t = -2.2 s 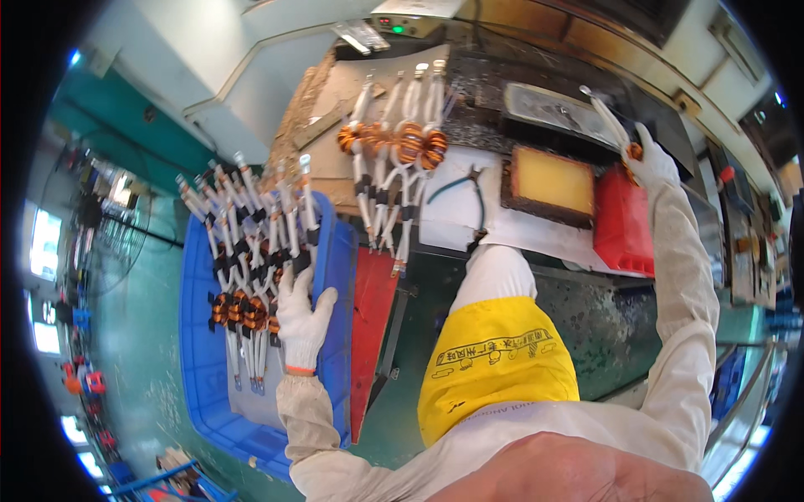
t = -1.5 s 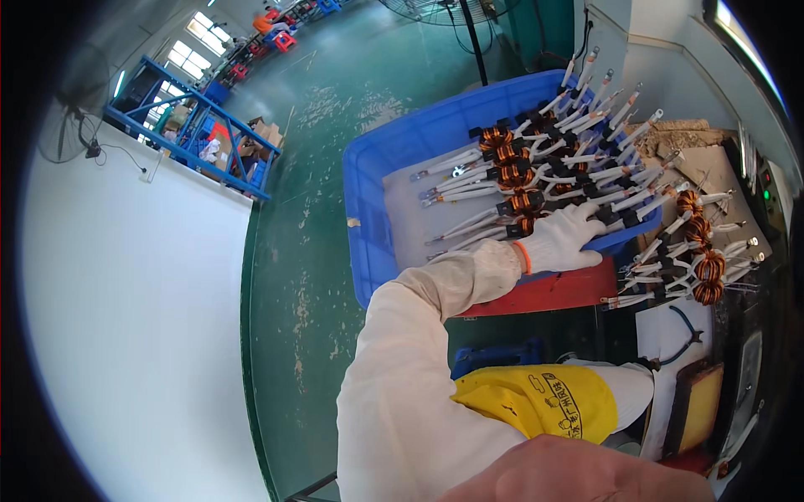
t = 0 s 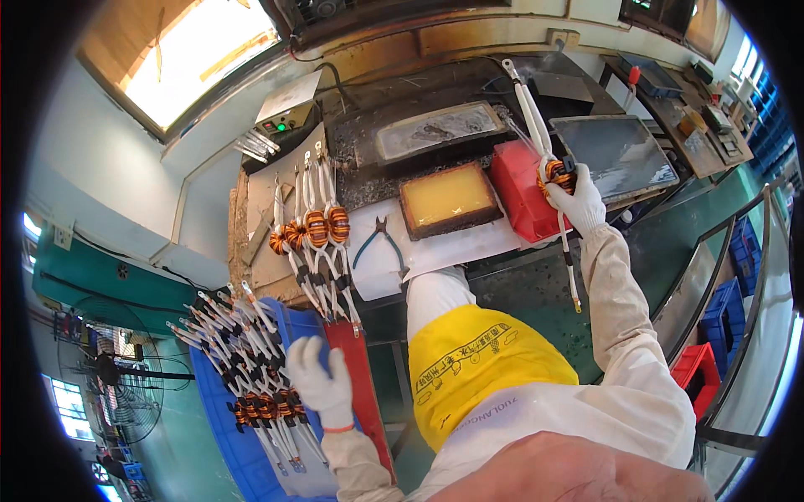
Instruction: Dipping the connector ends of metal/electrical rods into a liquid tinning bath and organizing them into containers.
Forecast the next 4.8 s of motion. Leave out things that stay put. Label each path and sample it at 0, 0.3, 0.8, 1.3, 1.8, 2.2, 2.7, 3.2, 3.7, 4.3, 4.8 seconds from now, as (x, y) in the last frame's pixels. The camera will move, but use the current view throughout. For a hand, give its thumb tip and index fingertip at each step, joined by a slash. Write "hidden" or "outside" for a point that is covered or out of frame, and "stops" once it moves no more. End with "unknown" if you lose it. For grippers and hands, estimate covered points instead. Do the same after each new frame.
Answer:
copper coil with white leads: (557, 176) (559, 182) (564, 180) (560, 180) (561, 179) (562, 180) (565, 180) (567, 183) (563, 177) (427, 181) (282, 239)
left hand: (334, 353)/(316, 342) (491, 268)/(494, 242) (536, 176)/(548, 149) (531, 148)/(536, 157) (527, 153)/(530, 155) (521, 159)/(510, 139) (539, 152)/(542, 119) (549, 192)/(558, 160) (541, 205)/(523, 181) (413, 181)/(426, 171) (299, 236)/(282, 244)
right hand: (552, 186)/(572, 169) (549, 193)/(573, 171) (549, 195)/(570, 173) (547, 197)/(569, 176) (548, 196)/(568, 174) (550, 195)/(569, 173) (551, 195)/(570, 173) (551, 194)/(571, 174) (554, 185)/(569, 167) (505, 173)/(507, 153) (532, 177)/(530, 169)

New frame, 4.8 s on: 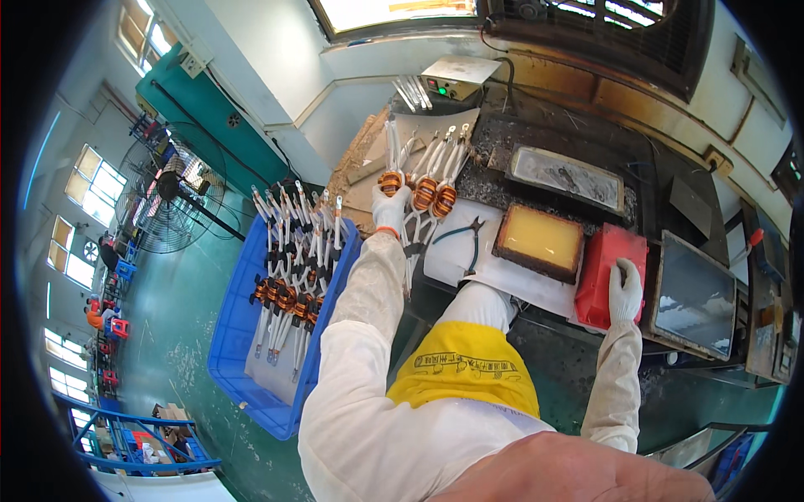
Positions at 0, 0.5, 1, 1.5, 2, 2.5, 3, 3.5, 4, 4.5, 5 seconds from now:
copper coil with white leads: (392, 183) (411, 193) (413, 189) (412, 182) (407, 186) stops
copper coil with white leads: hidden hidden hidden hidden (282, 321) (282, 321) (288, 321) (246, 335) (421, 382) (444, 364) (425, 354)
left hand: (406, 190)/(389, 186) (420, 207)/(398, 186) (414, 208)/(401, 189) (416, 213)/(396, 182) (347, 267)/(350, 257) (301, 311)/(303, 309) (325, 322)/(324, 324) (282, 313)/(286, 315) (414, 370)/(404, 360) (457, 360)/(449, 348) (415, 349)/(416, 344)
right hand: (617, 269)/(620, 261) (620, 271)/(623, 264) (622, 273)/(625, 266) (622, 268)/(623, 263) (624, 263)/(627, 257) (629, 259)/(633, 252) (627, 260)/(631, 252) (623, 262)/(626, 254) (598, 268)/(602, 259) (446, 366)/(450, 345) (447, 364)/(456, 330)

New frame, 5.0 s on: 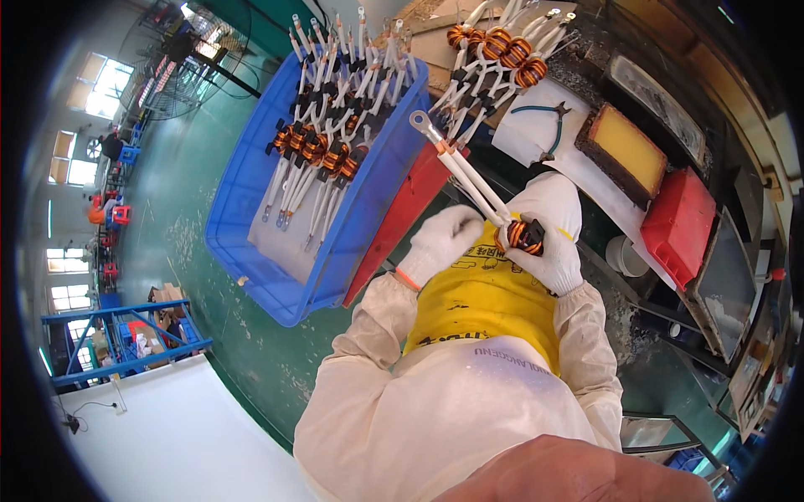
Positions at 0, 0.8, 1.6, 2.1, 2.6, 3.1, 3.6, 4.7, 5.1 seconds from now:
copper coil with white leads: (524, 236) (515, 241) (515, 244) (518, 246) (544, 245) (614, 261) (699, 234) (702, 222) (703, 224)
left hand: (479, 228)/(477, 223) (460, 187)/(467, 205) (450, 179)/(456, 189) (432, 155)/(455, 194) (400, 179)/(437, 199) (410, 155)/(448, 187) (549, 215)/(552, 220) (676, 208)/(685, 191) (681, 211)/(687, 193)
right hand: (512, 255)/(528, 217) (509, 258)/(525, 224) (508, 258)/(526, 224) (508, 258)/(525, 224) (502, 263)/(516, 227) (518, 258)/(533, 232) (678, 241)/(703, 227) (691, 230)/(711, 216) (692, 229)/(711, 216)

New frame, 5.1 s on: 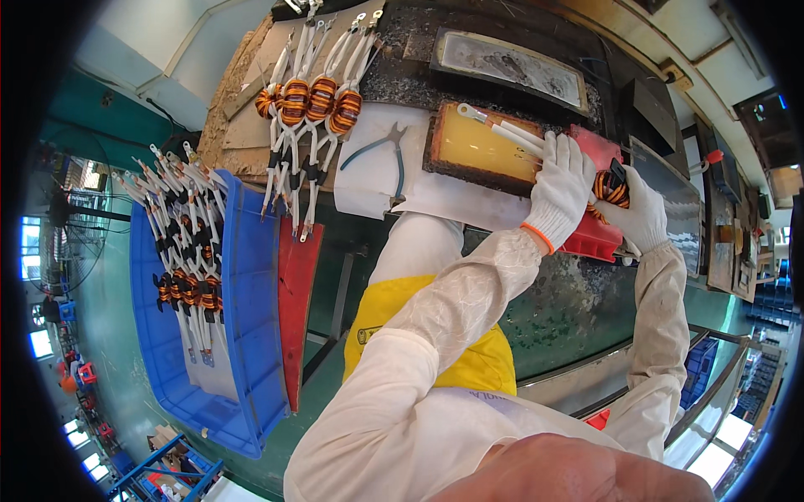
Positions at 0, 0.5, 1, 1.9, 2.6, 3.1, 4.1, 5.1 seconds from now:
copper coil with white leads: (611, 186) (609, 184) (605, 181) (603, 180) (607, 188) (597, 160) (591, 142) (589, 139)
left hand: (578, 179)/(579, 156) (577, 177)/(576, 161) (571, 176)/(571, 163) (569, 176)/(570, 163) (576, 174)/(579, 156) (491, 298)/(511, 303) (422, 280)/(437, 307) (421, 279)/(442, 301)
right hand: (598, 200)/(617, 172) (597, 197)/(617, 170) (594, 198)/(612, 166) (592, 198)/(610, 163) (598, 198)/(611, 146) (595, 164)/(611, 115) (580, 139)/(600, 102) (580, 137)/(594, 100)

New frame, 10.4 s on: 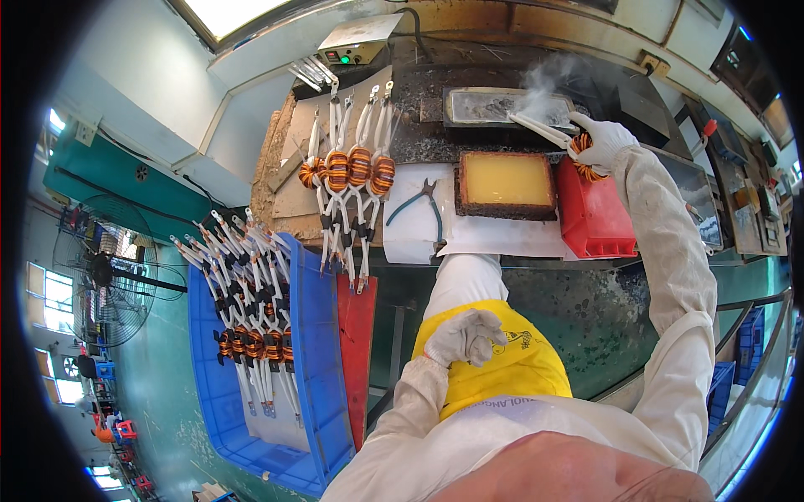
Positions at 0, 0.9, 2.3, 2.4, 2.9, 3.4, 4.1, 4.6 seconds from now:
right hand: (576, 153)/(573, 117) (580, 155)/(581, 118) (584, 139)/(599, 105) (584, 139)/(598, 105) (582, 138)/(596, 105) (580, 135)/(593, 104) (583, 139)/(598, 105) (583, 136)/(602, 108)

